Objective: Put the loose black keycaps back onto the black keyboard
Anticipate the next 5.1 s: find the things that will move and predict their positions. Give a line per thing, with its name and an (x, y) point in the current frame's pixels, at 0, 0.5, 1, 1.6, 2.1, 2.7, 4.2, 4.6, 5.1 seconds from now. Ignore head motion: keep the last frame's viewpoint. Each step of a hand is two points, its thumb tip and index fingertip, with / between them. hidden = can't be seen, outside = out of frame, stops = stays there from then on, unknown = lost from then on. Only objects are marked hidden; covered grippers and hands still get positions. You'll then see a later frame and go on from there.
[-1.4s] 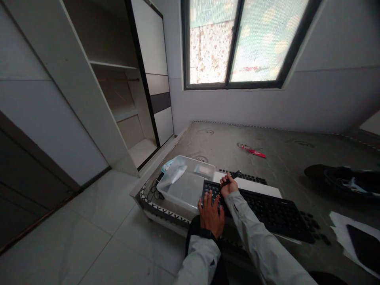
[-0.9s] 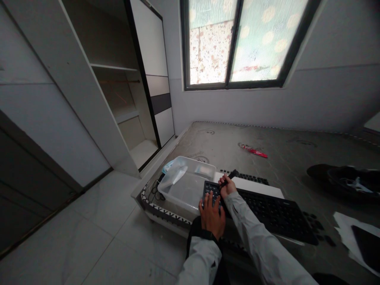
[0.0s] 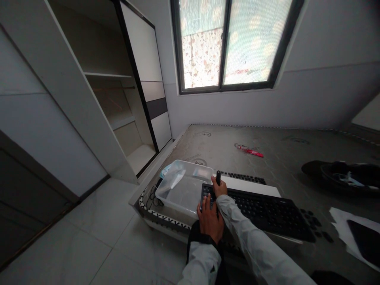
black pen-shaped tool: (218, 180) (216, 184) (215, 185) (215, 185) (228, 178) (224, 177) (222, 174) (215, 180) (211, 188)
right hand: (212, 177)/(214, 185) (210, 181)/(215, 191) (209, 182)/(213, 191) (210, 183)/(215, 191) (222, 171)/(223, 182) (218, 171)/(220, 181) (216, 171)/(218, 180) (209, 178)/(213, 186) (206, 186)/(210, 190)

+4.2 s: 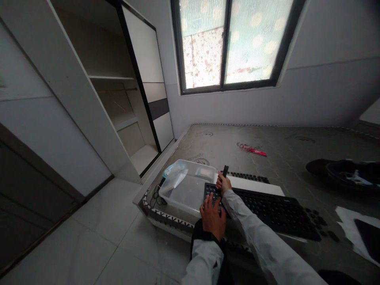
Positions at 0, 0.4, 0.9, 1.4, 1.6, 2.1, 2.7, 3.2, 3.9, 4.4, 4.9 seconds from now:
black pen-shaped tool: (224, 173) (218, 179) (214, 187) (228, 176) (231, 175) (243, 178) (235, 186) (230, 200) (246, 208) (240, 216) (240, 213)
left hand: (221, 209)/(220, 199) (221, 209)/(220, 200) (222, 211)/(219, 200) (221, 209)/(221, 198) (221, 210)/(221, 198) (221, 209)/(221, 198) (220, 208)/(220, 197) (224, 208)/(222, 205) (230, 212)/(226, 210) (234, 217)/(229, 217) (236, 217)/(230, 215)
right hand: (219, 170)/(221, 179) (211, 177)/(215, 185) (208, 185)/(212, 189) (220, 174)/(222, 183) (223, 176)/(224, 182) (235, 180)/(236, 183) (227, 189)/(231, 197) (222, 202)/(230, 211) (244, 211)/(243, 214) (241, 217)/(237, 217) (238, 216)/(236, 215)

